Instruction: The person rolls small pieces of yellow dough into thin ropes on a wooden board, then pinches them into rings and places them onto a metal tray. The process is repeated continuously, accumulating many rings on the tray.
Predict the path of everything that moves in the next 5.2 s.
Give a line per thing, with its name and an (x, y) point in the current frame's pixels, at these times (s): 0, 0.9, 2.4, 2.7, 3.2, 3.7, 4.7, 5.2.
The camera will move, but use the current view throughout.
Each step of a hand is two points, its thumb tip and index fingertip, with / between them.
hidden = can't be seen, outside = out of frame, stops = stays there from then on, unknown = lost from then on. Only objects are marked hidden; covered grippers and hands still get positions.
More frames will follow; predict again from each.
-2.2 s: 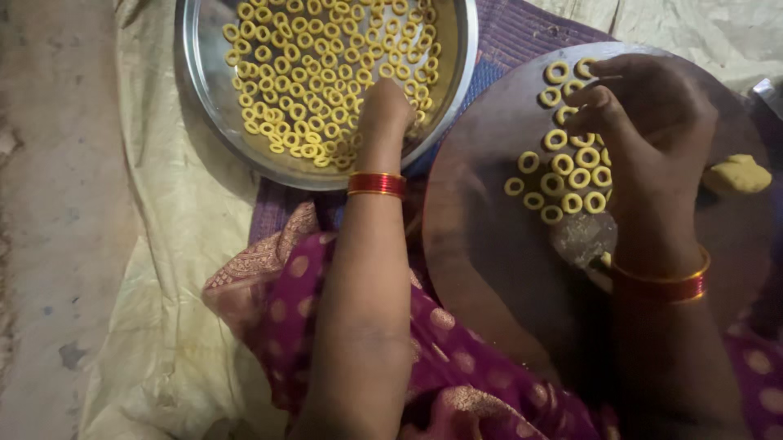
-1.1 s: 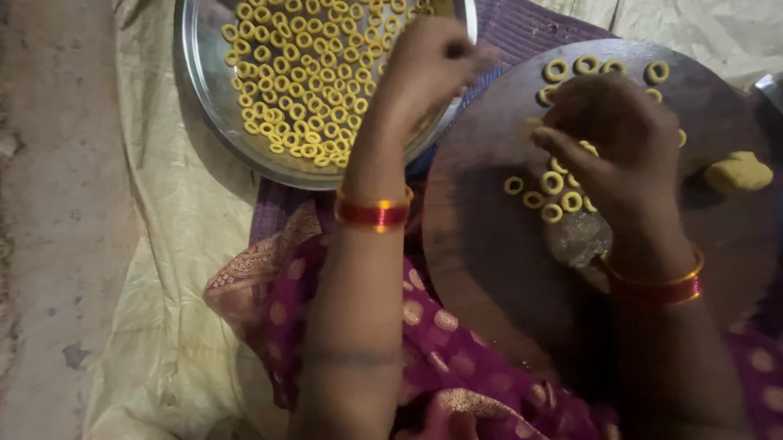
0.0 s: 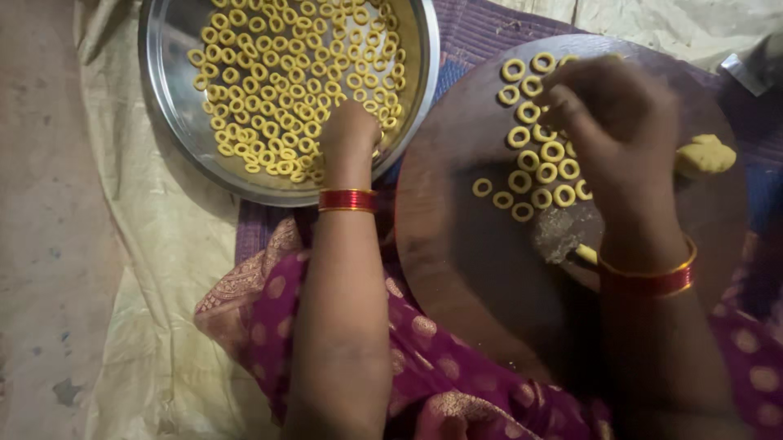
yellow dough ring: (519, 137) (495, 127) hidden hidden hidden hidden hidden hidden
yellow dough ring: (529, 112) (529, 112) (529, 112) (527, 120) (492, 114) hidden hidden hidden
yellow dough ring: (513, 70) (513, 70) (513, 70) (513, 70) (513, 70) (513, 70) (514, 74) (514, 100)
left hand: (364, 121)/(358, 119) (474, 91)/(479, 82) (380, 116)/(373, 106) (379, 117)/(373, 108) (486, 96)/(489, 77) (383, 38)/(382, 41) (403, 75)/(403, 71) (461, 62)/(456, 50)
right hand: (550, 84)/(545, 77) (496, 126)/(517, 82) (550, 113)/(535, 92) (538, 122)/(539, 107) (504, 124)/(511, 106) (564, 91)/(578, 72) (542, 122)/(525, 60) (529, 124)/(507, 65)

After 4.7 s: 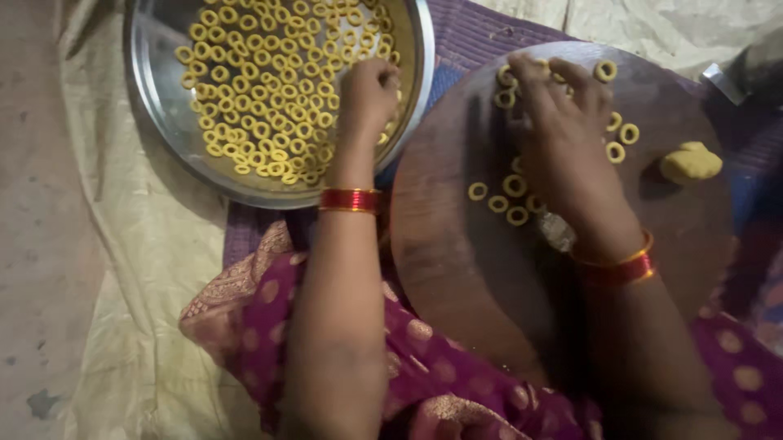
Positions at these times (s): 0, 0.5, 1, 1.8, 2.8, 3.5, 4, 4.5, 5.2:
yellow dough ring: (505, 98) (505, 98) (478, 102) hidden hidden hidden hidden hidden hidden
yellow dough ring: (508, 76) (507, 102) stops
left hand: (396, 76)/(397, 72) (455, 63)/(450, 52) (475, 94)/(470, 84) (341, 95)/(345, 85) (478, 69)/(468, 62) (486, 74)/(484, 64) (519, 105)/(522, 89) (370, 110)/(360, 98) (368, 117)/(362, 114)
right hand: (535, 124)/(518, 62) (522, 126)/(501, 67) (528, 116)/(520, 68) (537, 109)/(534, 69) (530, 121)/(532, 114) (529, 114)/(535, 113) (537, 107)/(533, 99) (554, 102)/(546, 95) (563, 98)/(556, 89)

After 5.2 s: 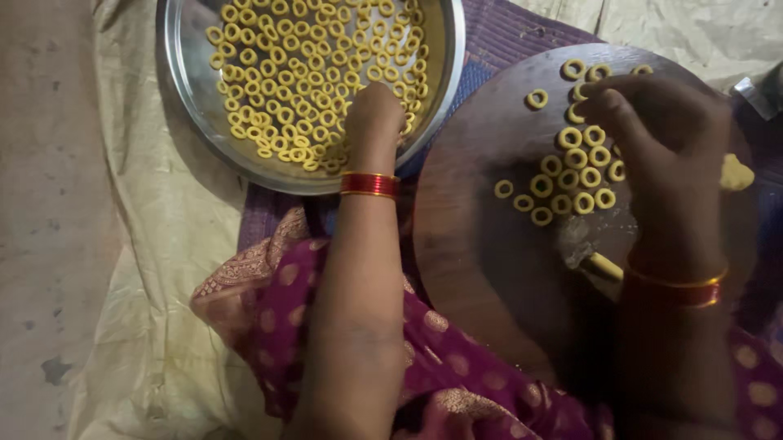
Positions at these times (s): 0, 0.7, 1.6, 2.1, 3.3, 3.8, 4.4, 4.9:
yellow dough ring: (570, 138) hidden (529, 116) hidden hidden hidden hidden hidden
yellow dough ring: hidden hidden hidden hidden (573, 111) (571, 109) (563, 131) hidden
left hand: (390, 109)/(384, 105) (469, 87)/(453, 90) (519, 120)/(520, 108) (359, 144)/(347, 132) (361, 128)/(346, 120) (383, 90)/(375, 84) (559, 102)/(550, 109) (371, 100)/(356, 108)
right hand: (600, 96)/(593, 86) (543, 152)/(524, 125) (556, 132)/(575, 105) (587, 102)/(600, 80) (607, 116)/(601, 63) (563, 123)/(581, 72) (583, 125)/(583, 74) (613, 100)/(621, 60)

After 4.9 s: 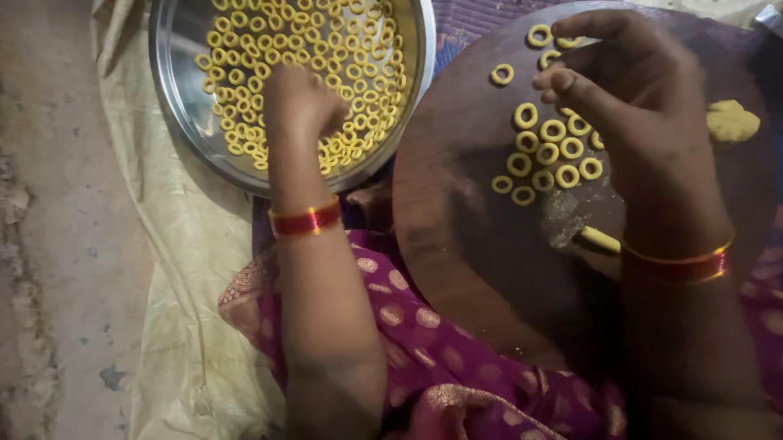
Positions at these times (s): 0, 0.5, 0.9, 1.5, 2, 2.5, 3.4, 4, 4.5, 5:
yellow dough ring: (526, 116) (526, 116) (526, 116) (519, 122) (518, 83) hidden hidden hidden hidden hidden
yellow dough ring: (540, 35) (540, 35) (540, 35) (540, 35) (540, 35) (540, 35) (540, 35) (540, 35) (540, 35) (532, 51)
left hand: (347, 100)/(332, 111) (326, 139)/(320, 142) (322, 132)/(319, 137) (396, 55)/(391, 58) (502, 89)/(498, 76) (336, 92)/(330, 86) (413, 62)/(408, 58) (395, 34)/(393, 31) (490, 80)/(533, 36) (497, 77)/(519, 59)
right hand: (556, 74)/(562, 28) (556, 73)/(560, 33) (561, 73)/(564, 46) (520, 115)/(525, 104) (539, 88)/(564, 47) (548, 76)/(553, 58) (548, 69)/(548, 54) (588, 71)/(597, 61) (582, 91)/(586, 10) (572, 91)/(570, 15)

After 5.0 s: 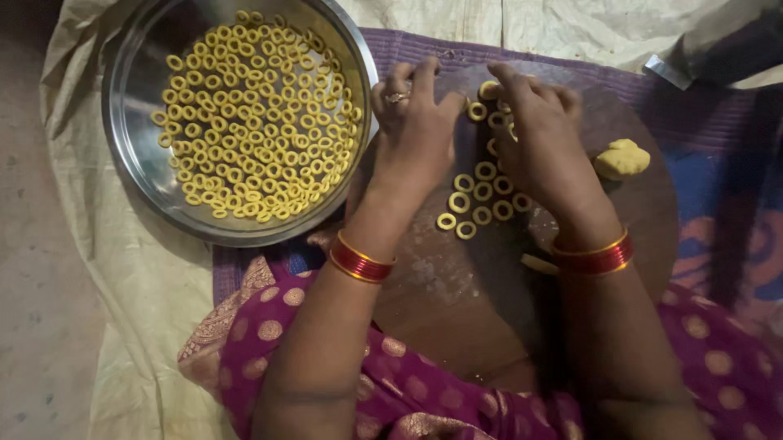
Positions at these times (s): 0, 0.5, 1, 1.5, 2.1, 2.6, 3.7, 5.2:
yellow dough ring: (464, 98) (461, 108) (461, 100) (458, 110) (426, 68) hidden hidden hidden
yellow dough ring: (489, 90) (489, 90) (489, 90) (482, 124) hidden hidden hidden hidden
yellow dough ring: (477, 110) (477, 110) (477, 110) (477, 110) (477, 110) (477, 110) (477, 110) (329, 64)
left hand: (440, 118)/(457, 102) (445, 114)/(454, 103) (458, 100)/(456, 98) (451, 103)/(461, 97) (424, 81)/(416, 71) (357, 98)/(351, 96) (337, 87)/(338, 64) (330, 66)/(321, 62)
right hand: (504, 127)/(492, 67) (498, 124)/(485, 69) (496, 118)/(482, 70) (492, 124)/(487, 113) (505, 104)/(515, 63) (510, 95)/(521, 68) (522, 91)/(526, 70) (541, 116)/(530, 111)

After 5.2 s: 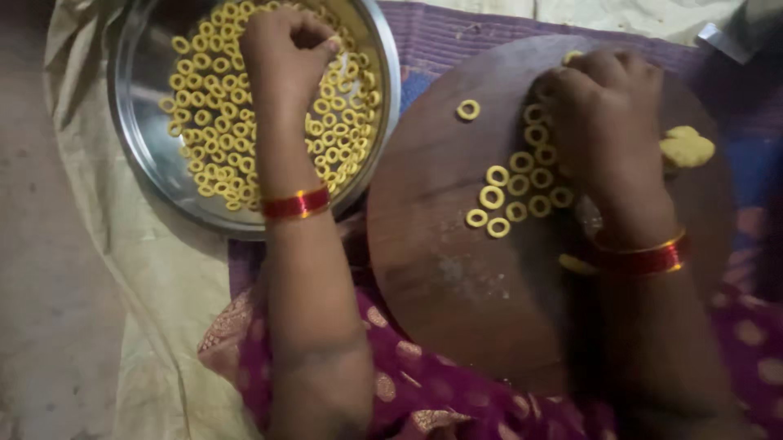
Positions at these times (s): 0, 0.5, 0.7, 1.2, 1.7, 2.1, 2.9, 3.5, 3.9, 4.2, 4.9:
yellow dough ring: (535, 114) (535, 114) (535, 114) (535, 114) (535, 114) (535, 114) (535, 114) (533, 115) (533, 115) (534, 111) (539, 90)
left hand: (338, 45)/(328, 41) (343, 92)/(337, 90) (343, 96)/(339, 94) (516, 84)/(514, 63) (362, 29)/(352, 17) (309, 93)/(309, 93) (326, 27)/(314, 30) (514, 94)/(518, 97) (513, 102)/(524, 96) (533, 100)/(521, 82) (543, 86)/(546, 73)
right hand: (565, 95)/(552, 90) (571, 103)/(569, 94) (566, 95)/(565, 84) (534, 97)/(575, 39) (563, 75)/(591, 39) (565, 83)/(585, 43) (569, 77)/(567, 75) (591, 90)/(587, 75) (582, 91)/(578, 70) (593, 88)/(581, 64) (560, 87)/(576, 76)

